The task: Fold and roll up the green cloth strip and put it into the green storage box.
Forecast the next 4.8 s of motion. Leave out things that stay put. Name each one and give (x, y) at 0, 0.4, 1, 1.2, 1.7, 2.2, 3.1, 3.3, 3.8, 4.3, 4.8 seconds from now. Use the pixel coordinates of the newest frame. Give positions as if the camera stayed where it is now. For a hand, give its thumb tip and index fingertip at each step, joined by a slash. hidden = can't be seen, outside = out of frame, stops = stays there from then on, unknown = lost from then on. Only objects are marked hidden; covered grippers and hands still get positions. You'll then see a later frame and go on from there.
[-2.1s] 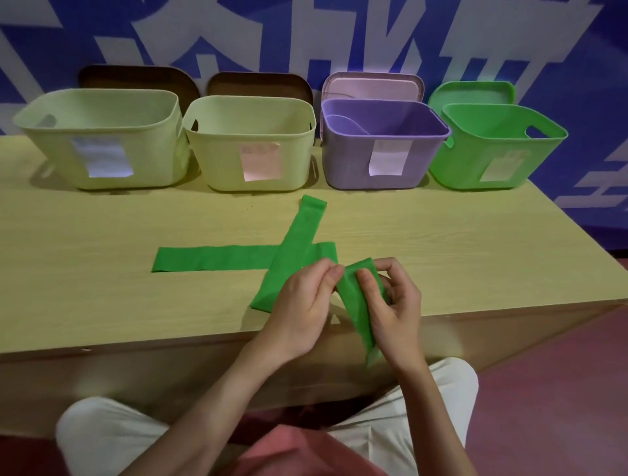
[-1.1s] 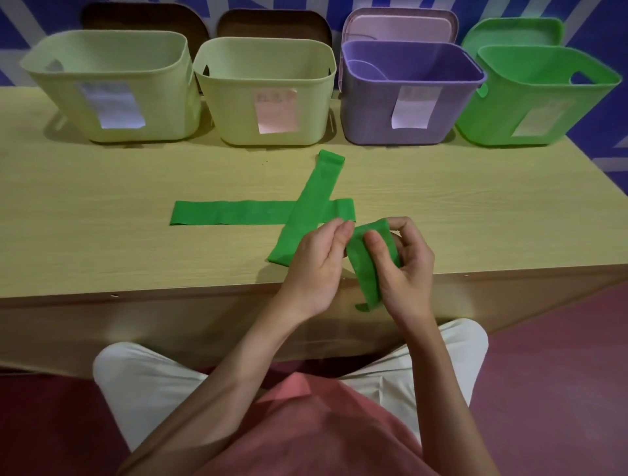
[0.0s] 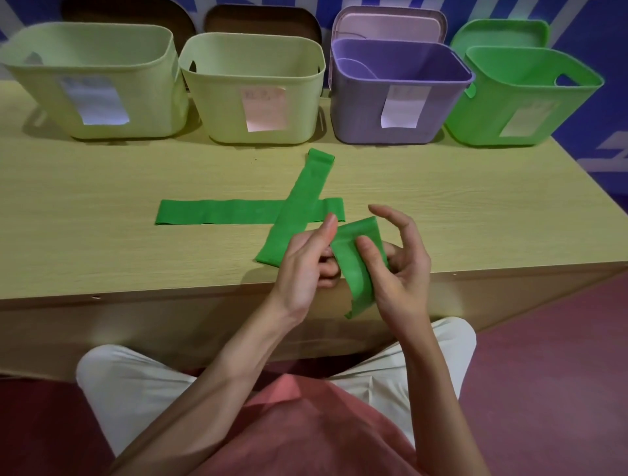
green cloth strip: (353, 253) (364, 254) (362, 254) (372, 259) (363, 252) (373, 251) (362, 247) (365, 250) (356, 251) stops
left hand: (343, 216)/(354, 234) (342, 206)/(342, 256) (337, 219)/(355, 251) (352, 219)/(357, 262) (343, 218)/(348, 248) (349, 215)/(353, 257) (341, 212)/(340, 251) (356, 230)/(350, 254) (337, 218)/(352, 230) (346, 230)/(347, 260) (339, 224)/(332, 265)
right hand: (359, 238)/(367, 217) (367, 237)/(377, 237) (367, 239)/(370, 221) (373, 242)/(381, 235) (370, 238)/(374, 212) (378, 230)/(376, 229) (366, 226)/(368, 233) (364, 232)/(357, 236) (359, 235)/(355, 205) (362, 236)/(353, 231) (363, 241)/(354, 233)

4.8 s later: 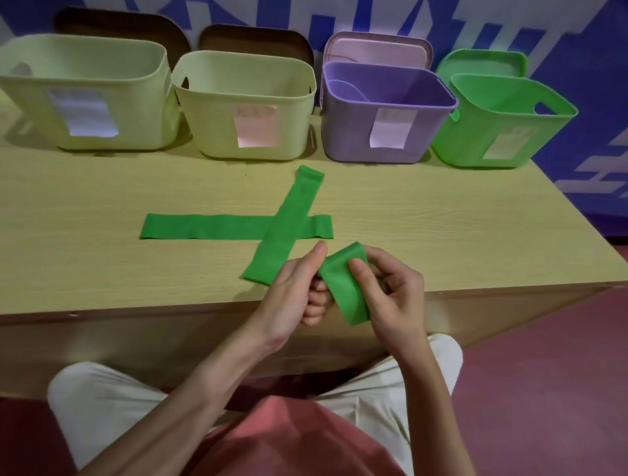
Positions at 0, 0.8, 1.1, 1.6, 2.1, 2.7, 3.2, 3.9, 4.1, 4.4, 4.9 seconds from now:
green cloth strip: (344, 275) (337, 263) (342, 273) (346, 276) (349, 273) (336, 282) (343, 272) (327, 257) (325, 229) (325, 176) (374, 112)
left hand: (325, 245)/(318, 286) (309, 240)/(306, 274) (325, 243)/(310, 282) (327, 248)/(322, 288) (338, 262)/(329, 292) (326, 258)/(302, 294) (324, 247)/(344, 288) (315, 260)/(326, 266) (314, 235)/(323, 236) (318, 188)/(320, 183) (365, 136)/(364, 125)
right hand: (349, 261)/(341, 254) (342, 267)/(344, 241) (348, 272)/(344, 240) (350, 274)/(346, 259) (345, 273)/(353, 246) (346, 278)/(347, 263) (351, 269)/(349, 256) (336, 265)/(327, 245) (333, 239)/(325, 218) (332, 192)/(327, 169) (422, 105)/(425, 93)

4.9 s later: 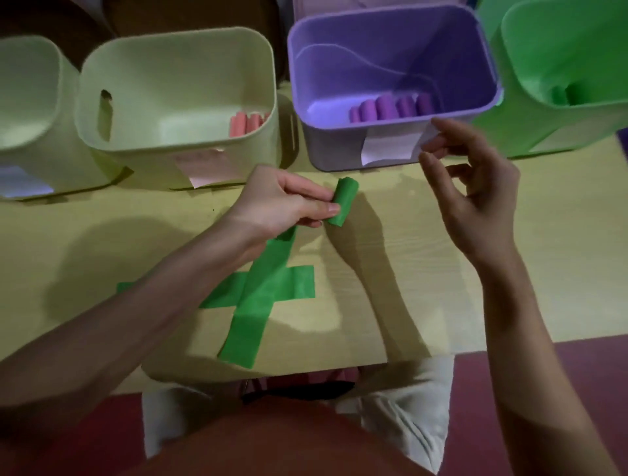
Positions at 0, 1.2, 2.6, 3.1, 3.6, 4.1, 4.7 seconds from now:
green cloth strip: (342, 201) (550, 98) (560, 99) (565, 97) (556, 96) (556, 96) hidden
left hand: (338, 213)/(336, 194) (546, 92)/(548, 83) (563, 100)/(549, 101) (565, 101)/(550, 100) (575, 38)/(580, 33) (288, 199)/(299, 193) (236, 231)/(240, 227)
right hand: (425, 155)/(434, 123) outside outside outside outside (339, 210)/(339, 183) (284, 194)/(292, 192)

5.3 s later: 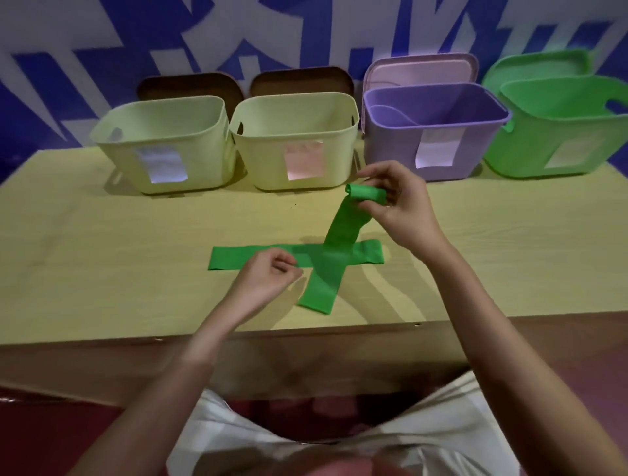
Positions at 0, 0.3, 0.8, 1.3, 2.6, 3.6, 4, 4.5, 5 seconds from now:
green cloth strip: (339, 245) (343, 251) (353, 268) (335, 269) (417, 231) (420, 246) (420, 245) (420, 245) (418, 241)
left hand: (301, 272)/(298, 264) (323, 306)/(313, 284) (276, 271)/(270, 260) (274, 201)/(282, 205) (431, 259)/(429, 257) (421, 312)/(420, 308) (409, 317)/(414, 300) (418, 327)/(414, 291) (414, 302)/(415, 286)
right hand: (357, 206)/(361, 177) (371, 222)/(367, 192) (429, 237)/(431, 228) (416, 297)/(414, 284) (438, 306)/(430, 296) (448, 315)/(442, 307) (443, 322)/(439, 297) (437, 320)/(443, 284) (441, 311)/(433, 281)

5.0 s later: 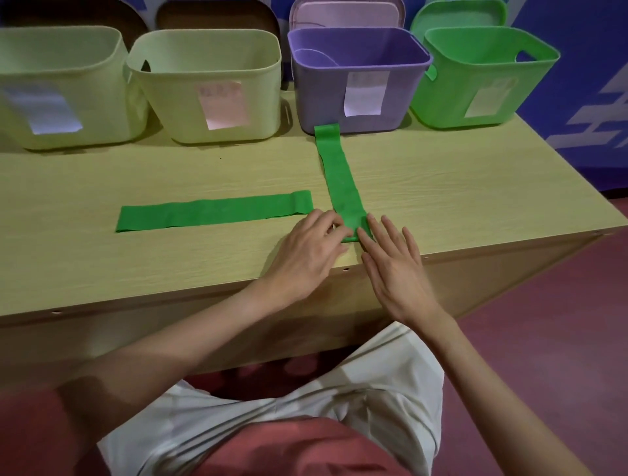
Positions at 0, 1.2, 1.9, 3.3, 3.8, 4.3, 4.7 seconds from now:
green cloth strip: (341, 183) (334, 199) (324, 199) (315, 219) (314, 222) (314, 220) (319, 227)
left hand: (342, 247)/(342, 231) (333, 225)/(330, 217) (308, 200)/(318, 199) (296, 203)/(303, 194) (293, 201)/(302, 200) (299, 195)/(296, 224) (298, 190)/(294, 225)
right hand: (366, 252)/(360, 226) (346, 226)/(348, 220) (334, 205)/(332, 210) (315, 203)/(315, 199) (316, 207)/(314, 195) (317, 202)/(324, 202) (322, 203)/(322, 189)

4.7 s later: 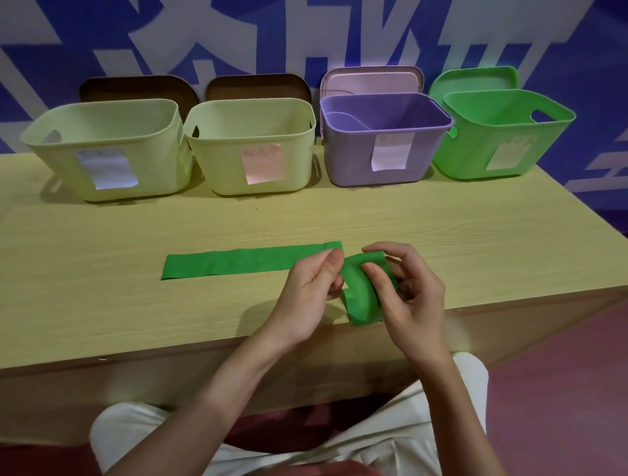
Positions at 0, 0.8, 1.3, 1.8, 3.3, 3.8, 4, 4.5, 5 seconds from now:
green cloth strip: (362, 286) (363, 291) (365, 293) (376, 293) (372, 306) (363, 304) (371, 299) (350, 294) (356, 297)
left hand: (342, 250)/(337, 283) (349, 252)/(354, 279) (355, 256)/(349, 286) (353, 242)/(352, 285) (355, 261)/(354, 294) (337, 242)/(348, 288) (351, 259)/(351, 293) (327, 250)/(344, 280) (338, 253)/(344, 294)
right hand: (365, 263)/(365, 250) (361, 274)/(361, 258) (365, 266)/(375, 272) (370, 270)/(376, 266) (365, 278)/(377, 286) (354, 278)/(364, 275) (368, 272)/(382, 282) (349, 278)/(351, 257) (347, 280)/(358, 288)

